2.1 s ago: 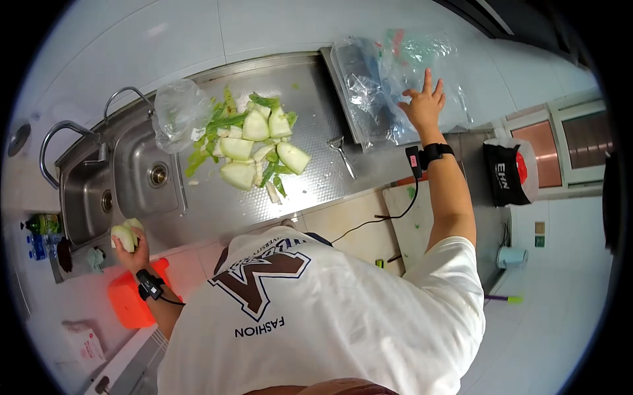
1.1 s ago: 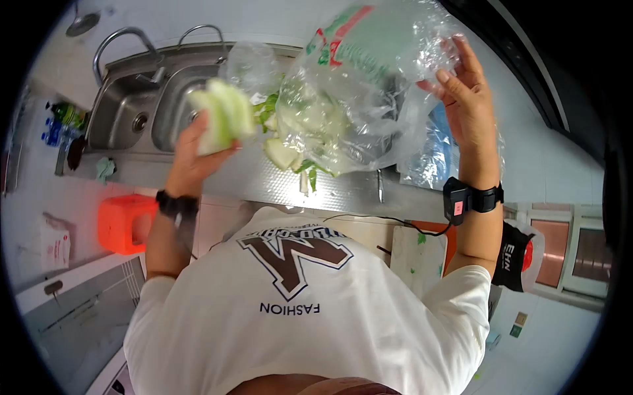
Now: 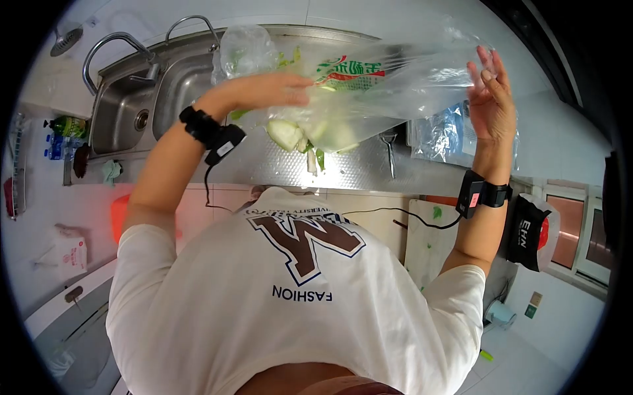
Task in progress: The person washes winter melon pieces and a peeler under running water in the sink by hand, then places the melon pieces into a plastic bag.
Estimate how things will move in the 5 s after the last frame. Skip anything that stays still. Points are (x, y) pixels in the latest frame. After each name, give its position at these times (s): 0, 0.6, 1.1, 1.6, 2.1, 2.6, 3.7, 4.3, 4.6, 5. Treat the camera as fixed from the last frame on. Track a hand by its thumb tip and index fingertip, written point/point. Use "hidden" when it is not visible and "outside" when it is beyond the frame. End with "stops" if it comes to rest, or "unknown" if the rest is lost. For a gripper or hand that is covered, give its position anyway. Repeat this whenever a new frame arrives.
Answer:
clear plastic bag with red and green print: (386, 89) (383, 95) (449, 96) (505, 104) (482, 104) stops
stack of winter melon pieces: (321, 104) (337, 119) (407, 126) (484, 116) (476, 120) stops
peeled winter melon piece: (285, 134) (285, 134) (285, 134) (285, 134) (285, 134) (285, 134) (284, 141) (271, 132) (214, 142) (215, 145)
peeled winter melon piece: (339, 136) (339, 136) (339, 136) (339, 136) (339, 136) (339, 136) (342, 138) (354, 134) (291, 133) (222, 152)
left hand: (301, 103)/(308, 76) (384, 37)/(384, 35) (475, 55)/(480, 24) (351, 88)/(347, 67) (309, 103)/(300, 91) (289, 126)/(279, 109) (291, 141)/(288, 137) (274, 130)/(274, 121) (214, 142)/(218, 131) (215, 151)/(224, 139)
right hand: (486, 74)/(491, 54) (461, 94)/(470, 57) (530, 68)/(531, 67) (558, 96)/(558, 94) (500, 79)/(514, 61) (512, 98)/(534, 88) (340, 141)/(343, 139) (359, 139)/(351, 128) (292, 145)/(289, 126) (220, 160)/(218, 144)

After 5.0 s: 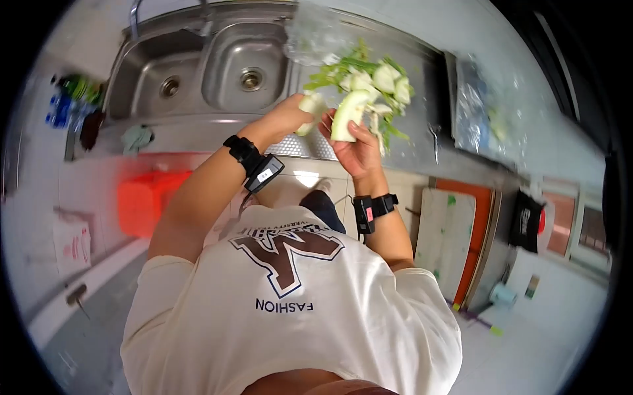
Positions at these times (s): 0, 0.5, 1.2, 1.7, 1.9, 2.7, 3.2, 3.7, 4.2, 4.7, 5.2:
peeled winter melon piece: (311, 111) (352, 121) (321, 94) (214, 70) (162, 72) (142, 58) (148, 57) (146, 75) (145, 64) (146, 59) (147, 60)
peeled winter melon piece: (349, 116) (386, 112) (376, 106) (265, 74) (191, 71) (157, 69) (161, 68) (160, 85) (159, 77) (159, 71) (160, 72)
left hand: (316, 116)/(322, 107) (345, 130)/(348, 115) (320, 93)/(318, 90) (212, 66)/(224, 66) (162, 67)/(177, 63) (146, 55)/(157, 53) (153, 54)/(161, 54) (152, 72)/(159, 72) (151, 62)/(158, 62) (152, 56)/(159, 57) (153, 56)/(160, 57)
right hand: (353, 122)/(342, 107) (387, 116)/(384, 104) (378, 114)/(376, 102) (276, 71)/(267, 72) (200, 57)/(193, 66) (169, 32)/(175, 36) (174, 40)/(180, 35) (177, 49)/(181, 48) (180, 36)/(183, 35) stops

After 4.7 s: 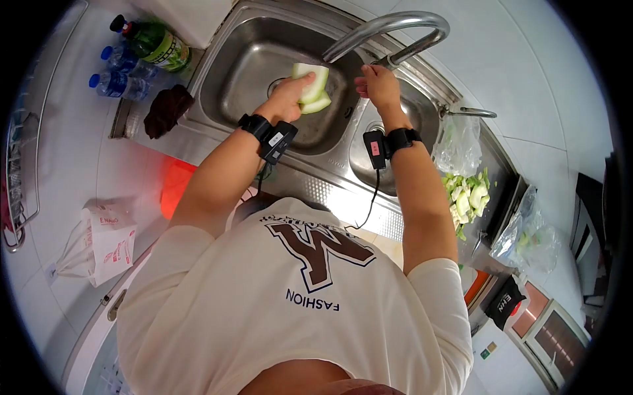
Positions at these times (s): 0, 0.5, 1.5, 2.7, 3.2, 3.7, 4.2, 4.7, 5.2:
peeled winter melon piece: (312, 81) (311, 81) (273, 77) (289, 77) (297, 77) (303, 86) (300, 81) (311, 81) (303, 80)
peeled winter melon piece: (316, 103) (316, 103) (310, 86) (311, 90) (310, 93) (336, 81) (323, 81) (329, 92) (317, 92)
left hand: (313, 73)/(317, 76) (312, 74)/(316, 76) (279, 69)/(277, 66) (296, 70)/(302, 78) (321, 80)/(304, 79) (298, 83)/(310, 80) (303, 88)/(307, 75) (306, 81)/(297, 67) (309, 84)/(313, 78)
right hand: (362, 67)/(361, 69) (363, 74)/(359, 75) (313, 79)/(312, 77) (315, 78)/(307, 79) (321, 82)/(316, 75) (325, 83)/(334, 75) (316, 88)/(324, 74) (317, 94)/(320, 85) (303, 93)/(320, 77)

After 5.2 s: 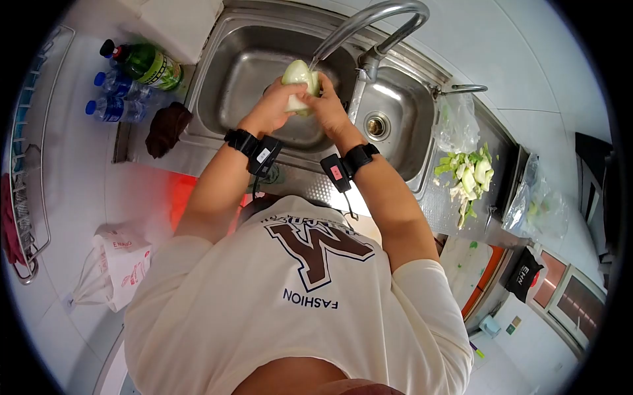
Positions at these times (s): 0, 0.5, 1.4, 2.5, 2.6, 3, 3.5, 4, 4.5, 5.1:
peeled winter melon piece: (297, 81) (297, 88) (306, 91) (300, 69) (297, 66) (276, 82) (288, 89) (286, 99) (283, 93) (289, 88)
peeled winter melon piece: (312, 91) (305, 112) (302, 116) (316, 79) (314, 76) (294, 91) (306, 99) (304, 108) (298, 102) (300, 114)
peeled winter melon piece: (469, 181) (469, 181) (469, 181) (469, 181) (469, 181) (469, 181) (472, 173) (482, 170) (330, 89) (315, 81)
left hand: (303, 84)/(306, 78) (294, 75)/(304, 81) (302, 69)/(310, 74) (310, 79)/(313, 76) (305, 77)/(310, 73) (283, 82)/(288, 79) (298, 87)/(295, 84) (295, 98)/(294, 94) (280, 85)/(305, 83) (293, 88)/(305, 86)
right hand: (299, 93)/(312, 75) (316, 71)/(305, 70) (307, 80)/(299, 81) (319, 73)/(316, 73) (312, 73)/(312, 70) (416, 132)/(416, 129) (468, 178)/(473, 173) (481, 177)/(487, 172) (340, 98)/(338, 81) (309, 80)/(304, 76)

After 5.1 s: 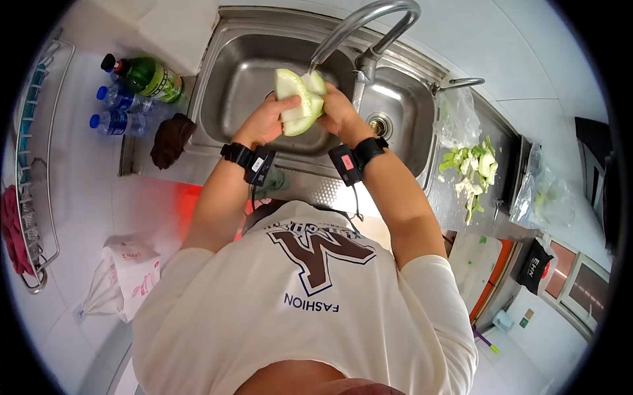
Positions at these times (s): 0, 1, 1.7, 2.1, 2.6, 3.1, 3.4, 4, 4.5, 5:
peeled winter melon piece: (290, 94) (272, 92) (267, 77) (280, 70) (295, 84) (312, 101) (308, 104) (339, 126) (344, 129) (354, 144)
peeled winter melon piece: (302, 118) (290, 113) (284, 103) (297, 98) (314, 94) (323, 76) (318, 79) (330, 107) (330, 112) (341, 128)
peeled winter melon piece: (315, 85) (300, 78) (313, 81) (302, 87) (328, 75) (304, 80) (290, 83) (262, 91) (262, 91) (285, 88)
left hand: (293, 93)/(305, 91) (277, 91)/(292, 92) (277, 82)/(283, 80) (287, 87)/(280, 70) (304, 99)/(302, 66) (314, 86)/(305, 72) (316, 88)/(308, 75) (318, 99)/(325, 98) (276, 72)/(270, 67) (292, 111)/(282, 89)
right hand: (308, 85)/(303, 81) (296, 77)/(302, 70) (324, 69)/(318, 73) (299, 80)/(309, 74) (323, 75)/(315, 76) (335, 75)/(308, 76) (332, 75)/(307, 78) (336, 109)/(332, 107) (347, 111)/(337, 114) (357, 127)/(345, 132)

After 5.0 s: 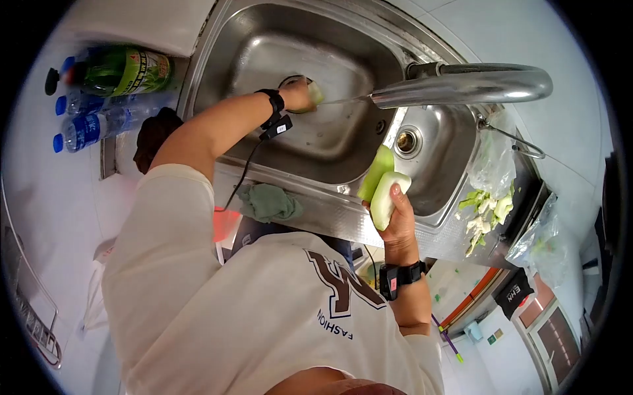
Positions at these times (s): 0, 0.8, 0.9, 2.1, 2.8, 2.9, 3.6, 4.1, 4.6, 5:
peeled winter melon piece: (389, 199) (380, 167) (378, 156) (353, 173) (337, 167) (338, 168) (327, 160) (318, 151) (350, 185) (349, 183)
peeled winter melon piece: (377, 172) (376, 139) (379, 129) (383, 124) (328, 157) (340, 178) (342, 154) (331, 154) (345, 197) (343, 196)
peeled winter melon piece: (313, 94) (350, 165) (346, 191) (371, 259) (364, 297) (360, 302) (328, 245) (320, 240) (406, 274) (419, 327)
chrome faucet lever: (416, 100) (416, 100) (416, 100) (416, 100) (416, 100) (416, 100) (417, 84) stops
left hand: (311, 107)/(303, 76) (354, 102)/(358, 104) (348, 111)/(352, 108) (369, 162)/(360, 135) (334, 111)/(359, 125) (337, 117)/(364, 131) (325, 139)/(339, 135) (310, 128)/(329, 129) (360, 161)/(364, 162) (368, 163)/(368, 150)
right hand: (399, 183)/(380, 175) (391, 153)/(380, 140) (390, 141)/(378, 130) (398, 138)/(374, 121) (360, 157)/(350, 153) (358, 157)/(344, 149) (414, 91)/(416, 86) (419, 166)/(434, 147) (384, 172)/(365, 157) (389, 171)/(379, 148)

